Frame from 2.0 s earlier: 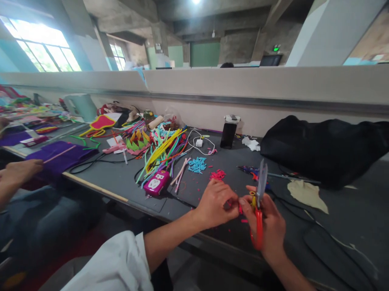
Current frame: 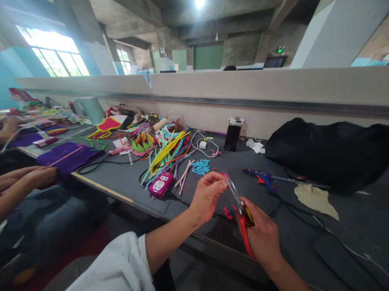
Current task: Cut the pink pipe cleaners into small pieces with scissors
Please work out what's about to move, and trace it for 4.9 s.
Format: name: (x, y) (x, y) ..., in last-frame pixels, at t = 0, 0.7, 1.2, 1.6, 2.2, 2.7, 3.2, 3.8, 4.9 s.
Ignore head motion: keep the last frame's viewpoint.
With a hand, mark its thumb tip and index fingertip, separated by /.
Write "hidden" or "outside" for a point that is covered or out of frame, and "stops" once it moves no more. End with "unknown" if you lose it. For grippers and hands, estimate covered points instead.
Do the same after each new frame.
scissors with red and yellow handles: (242, 212) (260, 213) (262, 211) (262, 212) (244, 206) (245, 206) (245, 206) (248, 203) (249, 202)
small hot-pink pipe cleaner piece: (226, 177) (240, 206) (245, 212) (242, 207) (225, 175) (225, 176) (226, 177) (223, 178) (223, 180)
left hand: (228, 183)/(225, 183) (235, 196)/(235, 199) (242, 207)/(241, 210) (238, 209)/(241, 210) (227, 181)/(224, 183) (229, 181)/(225, 184) (230, 184)/(226, 185) (221, 178)/(220, 180) (218, 180)/(219, 184)
right hand: (241, 212)/(238, 200) (245, 208)/(250, 197) (251, 206)/(252, 196) (247, 207)/(250, 194) (243, 208)/(245, 194) (247, 210)/(244, 196) (247, 210)/(244, 196) (251, 207)/(249, 191) (255, 207)/(251, 192)

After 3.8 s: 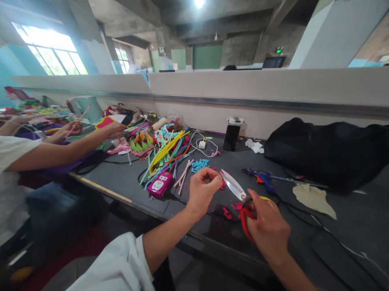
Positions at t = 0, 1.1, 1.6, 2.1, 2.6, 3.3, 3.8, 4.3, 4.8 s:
scissors with red and yellow handles: (247, 203) (248, 202) (265, 218) (282, 234) (276, 235) (263, 210) (258, 210) (244, 209) (245, 208)
small hot-pink pipe cleaner piece: hidden hidden hidden (227, 213) (229, 214) (242, 204) (244, 209) (225, 175) (224, 174)
left hand: (220, 178)/(219, 180) (217, 180)/(218, 184) (218, 179)/(220, 181) (224, 196)/(229, 197) (231, 208)/(231, 207) (239, 203)/(240, 204) (245, 211)/(243, 212) (229, 180)/(226, 180) (229, 180)/(226, 182)
right hand: (250, 207)/(249, 191) (254, 207)/(250, 192) (255, 216)/(257, 208) (267, 230)/(265, 220) (263, 230)/(263, 220) (249, 204)/(252, 192) (250, 206)/(252, 192) (241, 209)/(240, 196) (244, 209)/(241, 197)

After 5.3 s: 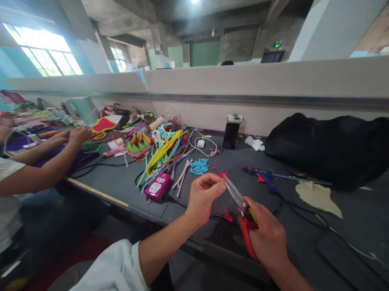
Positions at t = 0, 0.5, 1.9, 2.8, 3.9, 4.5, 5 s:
scissors with red and yellow handles: (246, 212) (244, 213) (259, 208) (241, 213) (240, 216) (264, 214) (260, 211)
small hot-pink pipe cleaner piece: (223, 177) (223, 179) (243, 210) (222, 177) (222, 176) (245, 215) (243, 213)
left hand: (228, 186)/(223, 186) (227, 186)/(223, 187) (240, 211)/(241, 212) (224, 180)/(223, 183) (225, 183)/(224, 183) (244, 219)/(242, 217) (242, 214)/(240, 215)
right hand: (244, 214)/(241, 200) (244, 213)/(240, 201) (250, 207)/(249, 193) (235, 212)/(236, 199) (235, 215)/(235, 204) (249, 209)/(250, 196) (248, 208)/(248, 195)

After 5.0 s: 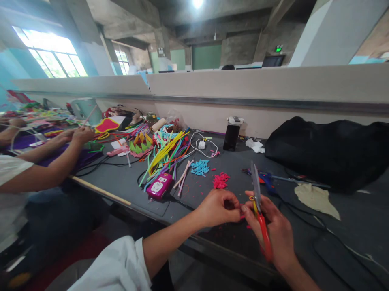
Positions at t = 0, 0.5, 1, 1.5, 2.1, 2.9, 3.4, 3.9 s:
scissors with red and yellow handles: (259, 210) (260, 208) (241, 214) (241, 215) (257, 216) (258, 212) (248, 214) (241, 217)
small hot-pink pipe cleaner piece: (242, 213) (243, 210) (222, 176) (222, 176) (238, 205) (243, 211) (222, 176) (224, 176)
left hand: (241, 213)/(239, 214) (240, 207)/(239, 210) (222, 180)/(221, 181) (224, 181)/(222, 183) (234, 206)/(237, 205) (240, 213)/(240, 214) (223, 179)/(222, 181) (225, 181)/(223, 183)
right hand: (247, 207)/(248, 195) (247, 205)/(248, 195) (236, 212)/(236, 200) (237, 214)/(235, 203) (245, 210)/(248, 198) (248, 209)/(248, 196) (240, 210)/(241, 199) (236, 213)/(236, 203)

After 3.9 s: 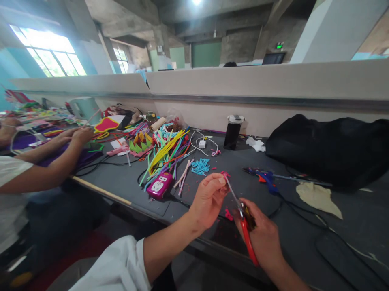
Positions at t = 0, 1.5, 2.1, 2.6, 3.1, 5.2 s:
scissors with red and yellow handles: (243, 216) (241, 215) (244, 215) (250, 267) outside outside
small hot-pink pipe cleaner piece: (225, 175) (225, 176) (226, 179) (228, 262) outside hidden
left hand: (226, 180)/(224, 182) (228, 181)/(225, 184) (226, 183)/(224, 185) (220, 262)/(222, 269) outside (255, 212)/(260, 199)
right hand: (237, 212)/(237, 202) (237, 214)/(238, 203) (239, 214)/(239, 203) (237, 262)/(239, 242) outside outside

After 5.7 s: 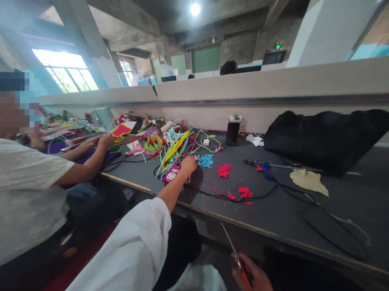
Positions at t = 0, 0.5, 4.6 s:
scissors with red and yellow handles: (239, 262) (243, 258) (299, 219)
bunch of pale pink pipe cleaners: (194, 160) (189, 165) (269, 232)
right hand: (234, 268)/(232, 257) (232, 260)/(232, 249) (282, 215)/(279, 208)

